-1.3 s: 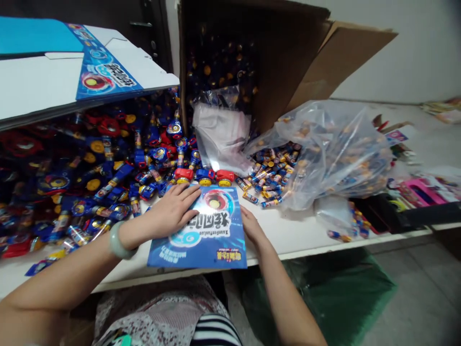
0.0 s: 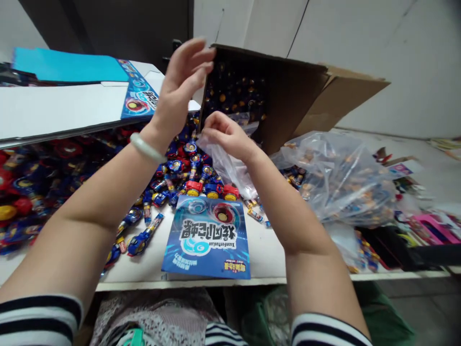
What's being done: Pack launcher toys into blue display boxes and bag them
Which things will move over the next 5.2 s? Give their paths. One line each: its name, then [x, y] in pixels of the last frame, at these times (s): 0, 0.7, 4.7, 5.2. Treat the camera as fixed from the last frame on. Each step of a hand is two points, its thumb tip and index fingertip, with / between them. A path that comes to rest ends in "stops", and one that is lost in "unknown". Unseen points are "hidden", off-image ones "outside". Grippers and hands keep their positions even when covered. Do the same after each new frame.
clear plastic bag: [227, 159] [212, 164] [197, 172] [201, 171]
left hand: [209, 80]/[220, 65] [179, 126]/[186, 134] [167, 209]/[165, 206] [177, 181]/[175, 181]
right hand: [204, 128]/[211, 128] [237, 174]/[242, 171] [235, 207]/[241, 204] [238, 187]/[236, 188]

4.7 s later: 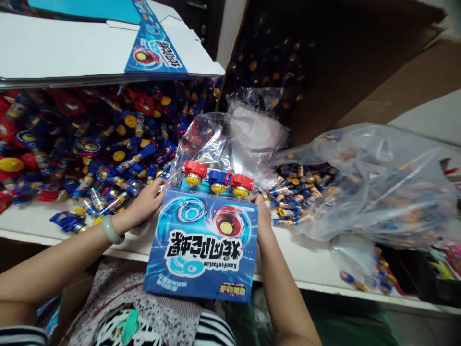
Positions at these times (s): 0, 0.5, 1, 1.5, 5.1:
blue display box filled with launcher toys: [205, 235] [205, 235] [205, 235] [205, 235] [182, 256]
clear plastic bag: [209, 154] [213, 152] [214, 162] [219, 161] [210, 278]
left hand: [170, 189]/[170, 185] [185, 160]/[183, 159] [163, 192]/[170, 190] [158, 209]/[179, 208] [178, 284]/[184, 287]
right hand: [245, 198]/[251, 196] [253, 178]/[250, 179] [257, 204]/[257, 203] [260, 215]/[260, 218] unknown

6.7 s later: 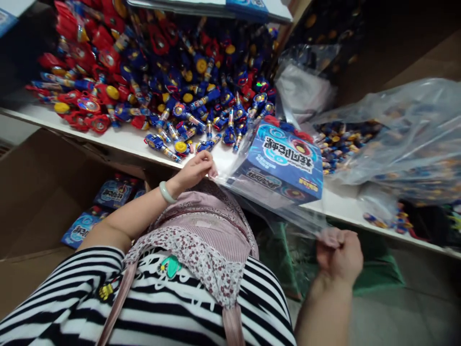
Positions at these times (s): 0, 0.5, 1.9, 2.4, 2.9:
clear plastic bag: [277, 180] [271, 176] [262, 183] [266, 192] [269, 186]
left hand: [215, 162]/[210, 164] [214, 174]/[213, 170] [208, 174]/[203, 171] [187, 186]/[184, 181] [219, 182]/[224, 176]
right hand: [342, 229]/[340, 245] [269, 203]/[264, 203] unknown

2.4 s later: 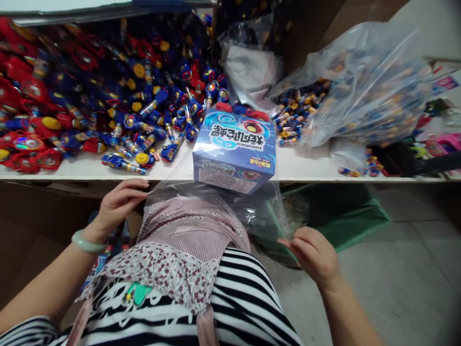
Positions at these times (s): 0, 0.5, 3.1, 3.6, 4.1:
blue display box filled with launcher toys: [235, 149] [235, 149] [231, 125] [122, 170] outside
clear plastic bag: [227, 175] [230, 168] [238, 134] [133, 168] outside
left hand: [147, 194]/[144, 190] [179, 180]/[187, 172] [188, 111]/[193, 114] unknown
right hand: [278, 240]/[285, 241] [282, 199]/[260, 194] unknown

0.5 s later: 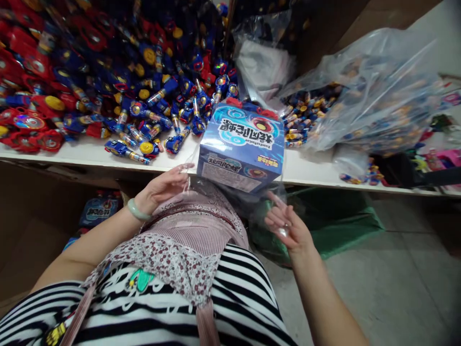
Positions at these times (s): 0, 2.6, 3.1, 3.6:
blue display box filled with launcher toys: [242, 147] [243, 122] [132, 159] outside
clear plastic bag: [238, 166] [248, 133] [142, 158] outside
left hand: [186, 174]/[194, 167] [198, 106]/[203, 109] unknown

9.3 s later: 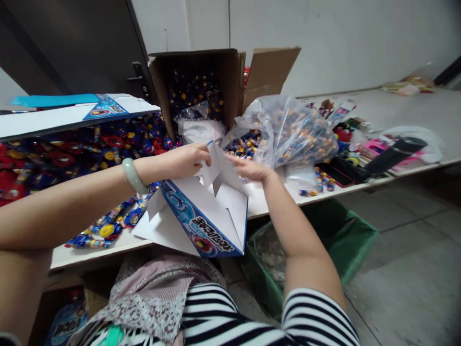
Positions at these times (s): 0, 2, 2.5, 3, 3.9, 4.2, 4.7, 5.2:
empty folding display box with turquoise insert: [205, 210] [186, 170] [184, 169] [185, 162] [189, 190] [185, 190] [176, 181] [125, 180]
left hand: [203, 161]/[211, 164] [168, 201]/[167, 197] [142, 194]/[164, 203] [156, 183]/[166, 186] [181, 198]/[183, 197] [186, 213]/[189, 204] [183, 211]/[188, 206] outside
right hand: [231, 159]/[233, 144] [222, 210]/[225, 207] [233, 190]/[225, 187] [224, 181]/[223, 179] [197, 185]/[199, 180] [193, 192]/[194, 185] [187, 188]/[192, 183] [46, 215]/[47, 218]

